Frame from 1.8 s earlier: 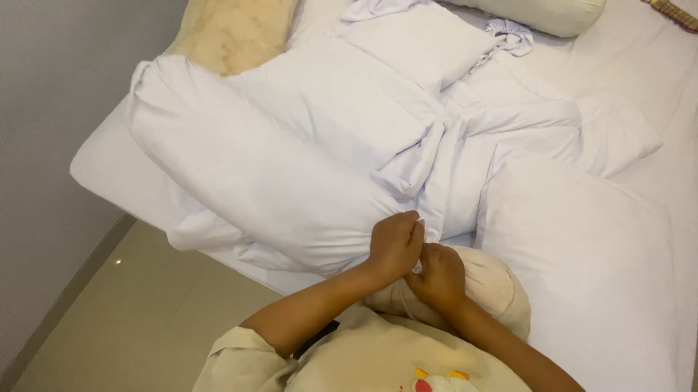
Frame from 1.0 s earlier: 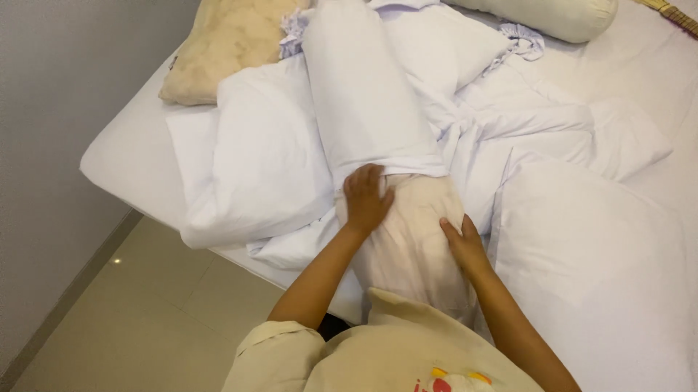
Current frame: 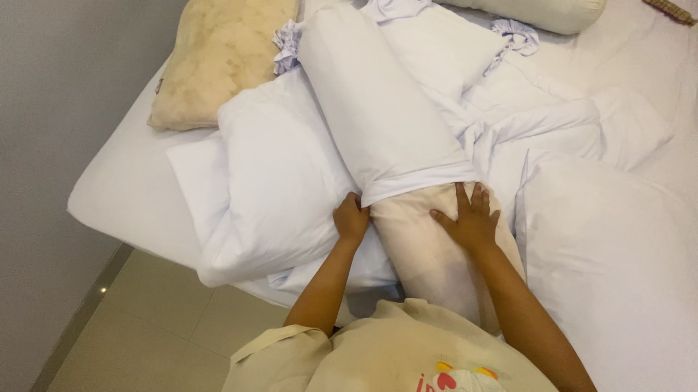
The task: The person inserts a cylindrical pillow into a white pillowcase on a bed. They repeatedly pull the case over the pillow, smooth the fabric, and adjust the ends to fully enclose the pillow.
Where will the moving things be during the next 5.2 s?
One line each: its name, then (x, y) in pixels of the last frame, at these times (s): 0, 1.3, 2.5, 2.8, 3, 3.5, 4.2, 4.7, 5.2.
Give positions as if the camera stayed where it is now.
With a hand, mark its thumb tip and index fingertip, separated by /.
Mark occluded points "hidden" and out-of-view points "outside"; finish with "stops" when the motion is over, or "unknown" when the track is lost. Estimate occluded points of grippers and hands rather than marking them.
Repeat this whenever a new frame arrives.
cream cylindrical bolster pillow: (434, 245) (438, 281) (460, 277) (466, 299) (473, 282) (462, 295) (571, 286) (487, 256) (488, 270)
white bolster pillowcase: (380, 109) (414, 115) (354, 141) (346, 142) (345, 139) (351, 160) (421, 112) (349, 147) (349, 140)
left hand: (366, 201)/(361, 205) (464, 226)/(461, 212) (435, 226)/(440, 205) (452, 208)/(458, 194) (451, 213)/(451, 206) (470, 223)/(468, 225) (597, 231)/(614, 221) (390, 275)/(388, 263) (411, 238)/(402, 228)
right hand: (432, 211)/(459, 181) (435, 222)/(443, 208) (467, 231)/(483, 237) (445, 257)/(471, 254) (464, 246)/(489, 229) (472, 256)/(477, 267) (601, 229)/(625, 245) (442, 301)/(437, 285) (432, 245)/(455, 208)

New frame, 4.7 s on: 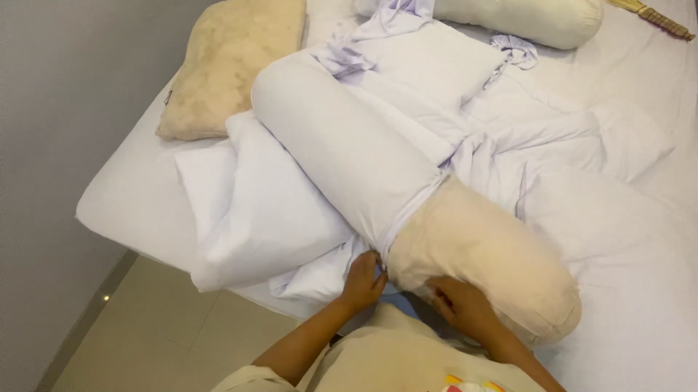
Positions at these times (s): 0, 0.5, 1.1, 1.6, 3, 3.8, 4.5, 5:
cream cylindrical bolster pillow: (480, 253) (481, 266) (512, 267) (491, 279) (482, 319) (465, 292) (450, 277) (480, 300)
white bolster pillowcase: (344, 147) (342, 140) (361, 160) (347, 169) (376, 169) (375, 162) (384, 135) (395, 162)
left hand: (385, 272)/(382, 261) (404, 235)/(396, 226) (456, 253)/(451, 267) (440, 287)/(429, 283) (509, 247)/(497, 255) (394, 277)/(392, 276) (394, 201)/(392, 204) (433, 275)/(429, 280)
right hand: (435, 298)/(431, 283) (426, 243)/(448, 206) (444, 243)/(448, 224) (480, 213)/(484, 199) (485, 235)/(468, 239) (474, 227)/(471, 215) (481, 199)/(470, 195) (505, 235)/(495, 227)

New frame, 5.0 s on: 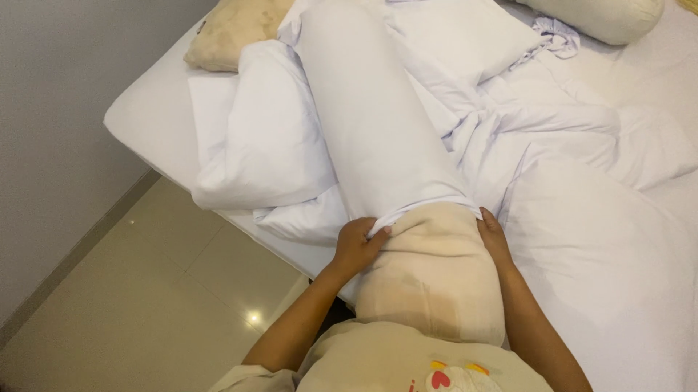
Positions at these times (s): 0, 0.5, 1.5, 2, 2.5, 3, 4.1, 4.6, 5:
cream cylindrical bolster pillow: (431, 267) (440, 264) (460, 276) (452, 270) (453, 312) (453, 268) (450, 280) (462, 290) (454, 273)
white bolster pillowcase: (380, 118) (382, 116) (436, 81) (425, 73) (365, 81) (362, 92) (382, 112) (385, 126) (388, 129)
left hand: (384, 227)/(381, 234) (381, 223)/(372, 206) (465, 201)/(452, 195) (452, 187)/(446, 194) (511, 240)/(485, 253) (497, 210)/(493, 203) (445, 212)/(446, 213) (451, 252)/(453, 240) (396, 238)/(396, 233)
right hand: (477, 216)/(471, 208) (471, 307)/(489, 259) (450, 227)/(484, 207) (455, 224)/(478, 202) (468, 269)/(471, 273) (488, 227)/(490, 220) (445, 244)/(467, 223) (463, 234)/(483, 221) (488, 224)/(501, 215)

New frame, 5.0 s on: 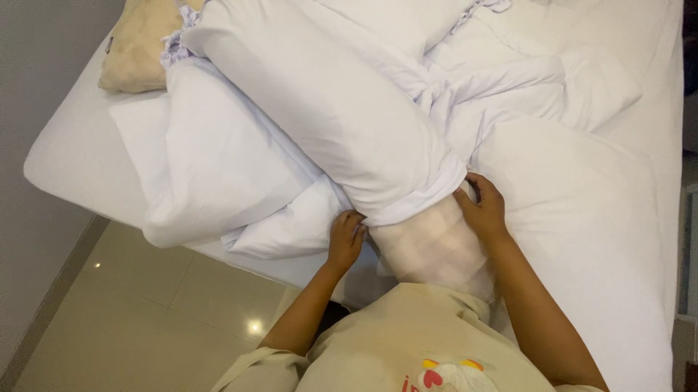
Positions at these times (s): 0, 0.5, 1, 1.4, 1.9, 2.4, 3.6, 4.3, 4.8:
cream cylindrical bolster pillow: (431, 245) (480, 215) (469, 224) (460, 229) (425, 235) (409, 219) (433, 233) (400, 234) (400, 236)
white bolster pillowcase: (333, 114) (336, 79) (335, 69) (325, 66) (319, 18) (355, 55) (347, 68) (335, 85) (335, 86)
left hand: (367, 224)/(367, 219) (398, 166)/(403, 166) (405, 179)/(402, 177) (416, 170)/(418, 181) (511, 146)/(494, 157) (435, 158)/(439, 152) (398, 201)/(391, 216) (350, 209)/(344, 205) (353, 207)/(346, 204)
right hand: (453, 189)/(462, 177) (404, 234)/(425, 190) (447, 192)/(451, 156) (441, 187)/(453, 153) (473, 187)/(477, 174) (438, 169)/(459, 149) (376, 201)/(385, 175) (428, 177)/(432, 160) (430, 177)/(429, 157)

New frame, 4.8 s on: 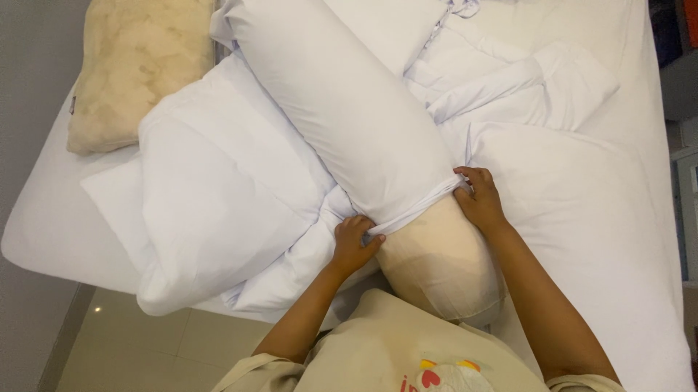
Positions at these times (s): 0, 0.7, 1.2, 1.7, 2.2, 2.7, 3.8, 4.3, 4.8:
cream cylindrical bolster pillow: (438, 259) (440, 260) (437, 257) (438, 257) (451, 251) (456, 291) (446, 265) (459, 264) (459, 263)
white bolster pillowcase: (347, 114) (350, 114) (352, 110) (351, 109) (356, 90) (389, 105) (386, 99) (398, 95) (396, 92)
left hand: (385, 236)/(375, 233) (385, 235)/(375, 232) (380, 232)/(370, 225) (379, 230)/(370, 231) (408, 202)/(408, 212) (470, 250)/(461, 247) (416, 220)/(415, 210) (421, 206)/(421, 192) (420, 204)/(412, 204)
right hand: (459, 193)/(455, 173) (458, 192)/(459, 181) (459, 185)/(465, 187) (462, 185)/(467, 185) (426, 251)/(460, 206) (458, 246)/(478, 212) (444, 236)/(459, 202) (457, 227)/(475, 190) (459, 224)/(476, 189)

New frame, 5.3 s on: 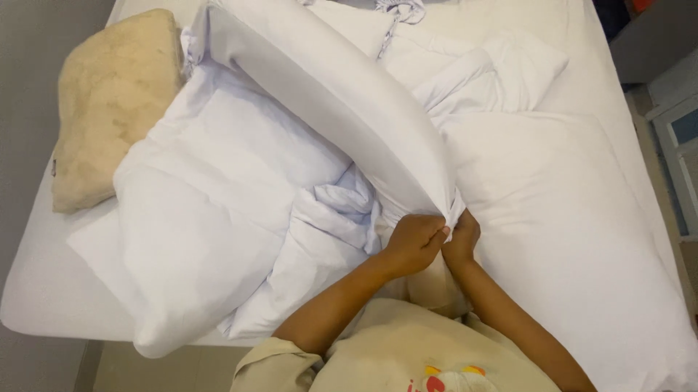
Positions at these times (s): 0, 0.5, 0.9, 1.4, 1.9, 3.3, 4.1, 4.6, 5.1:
cream cylindrical bolster pillow: (436, 283) (392, 260) (380, 289) (373, 292) (366, 291) (295, 290) (284, 311) (287, 327) (292, 315)
white bolster pillowcase: (344, 109) (323, 94) (306, 119) (296, 134) (302, 136) (188, 148) (197, 148) (185, 172) (203, 163)
left hand: (446, 227)/(433, 239) (379, 167)/(378, 187) (354, 203)/(354, 223) (317, 244)/(324, 259) (319, 252)/(323, 267) (248, 229)/(247, 217) (282, 207)/(284, 199) (271, 274)/(278, 277) (253, 244)/(265, 259)
right hand: (442, 217)/(446, 216) (400, 189)/(406, 171) (357, 235)/(366, 198) (353, 241)/(348, 220) (395, 225)/(385, 223) (314, 239)/(310, 221) (275, 268)/(287, 229) (288, 267)/(279, 255) (305, 242)/(302, 226)

